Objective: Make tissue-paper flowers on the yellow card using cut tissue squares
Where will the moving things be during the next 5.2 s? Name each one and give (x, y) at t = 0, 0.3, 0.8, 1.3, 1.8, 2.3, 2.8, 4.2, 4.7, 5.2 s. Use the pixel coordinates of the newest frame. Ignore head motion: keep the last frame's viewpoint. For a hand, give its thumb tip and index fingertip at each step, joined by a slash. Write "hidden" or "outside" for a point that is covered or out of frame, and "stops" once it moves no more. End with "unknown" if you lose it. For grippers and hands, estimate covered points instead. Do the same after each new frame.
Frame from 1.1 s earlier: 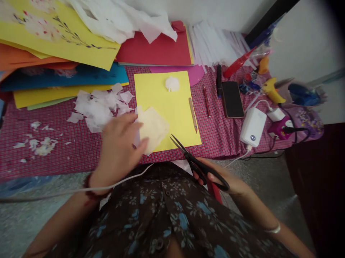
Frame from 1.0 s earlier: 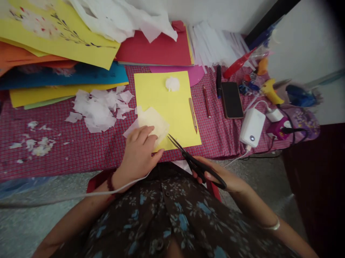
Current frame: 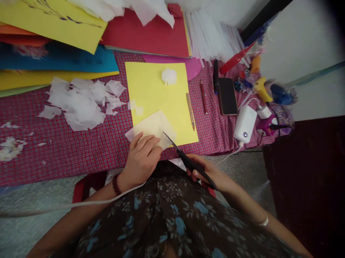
black-handled scissors: (187, 160) (186, 160) (186, 160) (186, 161) (187, 159) (184, 154) (205, 143) (113, 134) (106, 125) (93, 130)
white tissue sheet: (153, 130) (152, 130) (159, 145) (161, 146) (161, 146) (157, 142) (156, 143) (156, 148) stops
white tissue strip: hidden hidden hidden hidden hidden hidden (176, 133) (49, 119) (48, 117) (24, 108)
left hand: (158, 151)/(161, 152) (157, 151)/(161, 151) (165, 162)/(168, 164) (167, 164)/(170, 166) (168, 165)/(170, 168) (164, 159)/(166, 161) (167, 129)/(165, 123) (62, 114)/(52, 103) (46, 111)/(43, 109) (34, 99)/(30, 100)
right hand: (191, 172)/(181, 160) (189, 170)/(181, 161) (191, 172)/(182, 165) (188, 173)/(182, 165) (190, 169)/(183, 169) (187, 162)/(183, 163) (221, 158)/(197, 149) (110, 150)/(118, 136) (98, 135)/(111, 128) (89, 148)/(108, 140)

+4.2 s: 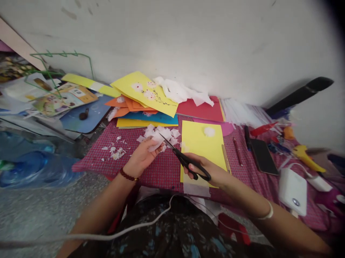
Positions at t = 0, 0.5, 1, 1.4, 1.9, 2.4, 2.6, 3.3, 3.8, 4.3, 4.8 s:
black-handled scissors: (183, 158) (178, 153) (175, 154) (174, 151) (176, 146) (188, 147) (191, 149) (239, 172) (237, 207) (242, 212) (236, 214)
white tissue sheet: (196, 183) (196, 183) (196, 183) (196, 183) (196, 183) (196, 183) (196, 183) (196, 183) (199, 177) (192, 174) (201, 158)
white tissue strip: (156, 143) (154, 142) (151, 137) (154, 137) (149, 129) hidden hidden hidden hidden hidden hidden
left hand: (160, 142)/(158, 137) (153, 139)/(151, 138) (155, 134)/(149, 133) (159, 135)/(156, 133) (153, 133)/(153, 130) (158, 131)/(160, 120) (170, 134)/(170, 131) (180, 174)/(186, 165) (193, 186)/(194, 188) (190, 165)/(194, 163) (202, 164)/(204, 159)
right hand: (187, 166)/(180, 162) (178, 157)/(175, 156) (178, 162)/(175, 162) (174, 156)/(172, 156) (183, 148)/(174, 152) (199, 151)/(184, 151) (202, 153)/(188, 156) (256, 186)/(228, 173) (256, 229)/(230, 208) (258, 235)/(233, 212) (251, 235)/(226, 213)

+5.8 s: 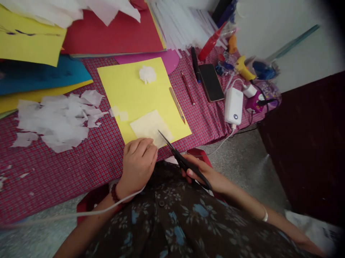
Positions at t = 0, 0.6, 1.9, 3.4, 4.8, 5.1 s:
black-handled scissors: (182, 160) (182, 161) (179, 157) (181, 166) (171, 162) (170, 163)
white tissue sheet: (151, 130) (153, 133) (159, 145) (141, 136) (149, 144) (149, 145)
left hand: (155, 150)/(157, 150) (158, 153)/(159, 154) (165, 167)/(165, 168) (138, 153)/(141, 145) (152, 161)/(154, 163) (154, 161)/(156, 164)
right hand: (185, 171)/(176, 164) (187, 171)/(176, 168) (179, 167)/(179, 168) (187, 179)/(177, 175) (170, 174)/(173, 172) (167, 175)/(172, 171)

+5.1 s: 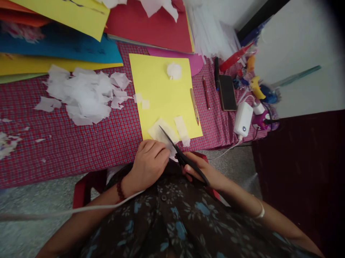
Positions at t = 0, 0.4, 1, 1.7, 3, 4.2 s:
black-handled scissors: (183, 158) (183, 156) (182, 154) (182, 149) (174, 146) (112, 140)
white tissue sheet: (163, 137) (163, 137) (161, 136) (158, 135) (83, 101) (16, 109)
left hand: (167, 153)/(168, 156) (164, 154)/(165, 155) (168, 155)/(167, 149) (167, 154)/(166, 149) (85, 104)/(71, 98) (2, 108)/outside
right hand: (182, 167)/(181, 166) (188, 166)/(183, 166) (184, 165)/(182, 163) (183, 158)/(182, 158) (190, 158)/(164, 146) (112, 156)/(109, 141)

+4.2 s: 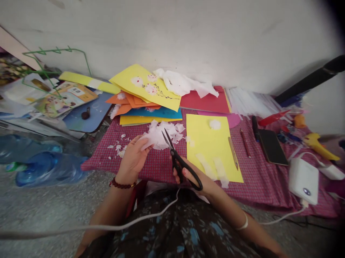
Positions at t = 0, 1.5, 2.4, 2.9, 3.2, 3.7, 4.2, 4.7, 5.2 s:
black-handled scissors: (177, 161) (175, 160) (175, 157) (176, 152) (218, 148) (266, 173) (264, 188) (206, 177) (178, 166)
white tissue sheet: (151, 138) (153, 137) (155, 135) (153, 132) hidden hidden hidden hidden hidden
white tissue strip: (205, 165) (205, 165) (205, 165) (205, 165) (205, 165) (205, 165) (212, 172) (170, 146) (150, 143)
left hand: (150, 138)/(145, 136) (160, 137)/(153, 133) (160, 137)/(155, 131) (156, 133)/(153, 128) (156, 137)/(157, 133) (201, 161)/(203, 157) (208, 166)/(206, 167) (174, 144)/(165, 145) (155, 144)/(148, 147)
right hand: (181, 169)/(172, 161) (176, 167)/(168, 161) (175, 162)/(169, 161) (186, 156)/(169, 159) (238, 158)/(203, 149) (293, 189)/(245, 167) (298, 210)/(241, 180) (217, 195)/(195, 175) (181, 176)/(171, 164)

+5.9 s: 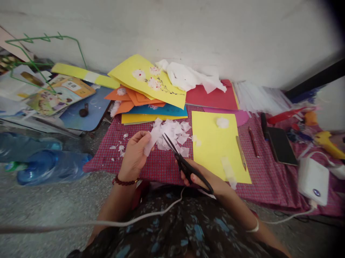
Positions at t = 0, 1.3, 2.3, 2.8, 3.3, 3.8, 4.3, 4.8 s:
black-handled scissors: (184, 164) (188, 158) (186, 158) (212, 181) (229, 188) (224, 190) (202, 179) (190, 175)
white tissue strip: (229, 173) (229, 173) (229, 173) (229, 173) (228, 173) (225, 154) (167, 143) (156, 140)
white tissue strip: (153, 140) (154, 133) (159, 131) hidden hidden hidden hidden hidden
left hand: (153, 135)/(148, 137) (158, 138)/(153, 139) (164, 135)/(162, 135) (207, 154)/(210, 151) (226, 164)/(234, 163) (227, 155)/(221, 152) (168, 143)/(159, 137) (156, 140)/(146, 137)
right hand: (190, 177)/(181, 172) (193, 170)/(181, 165) (202, 167)/(177, 165) (239, 202)/(198, 187) (257, 212)/(214, 190) (253, 216)/(211, 194) (213, 193)/(193, 181) (199, 187)/(183, 176)

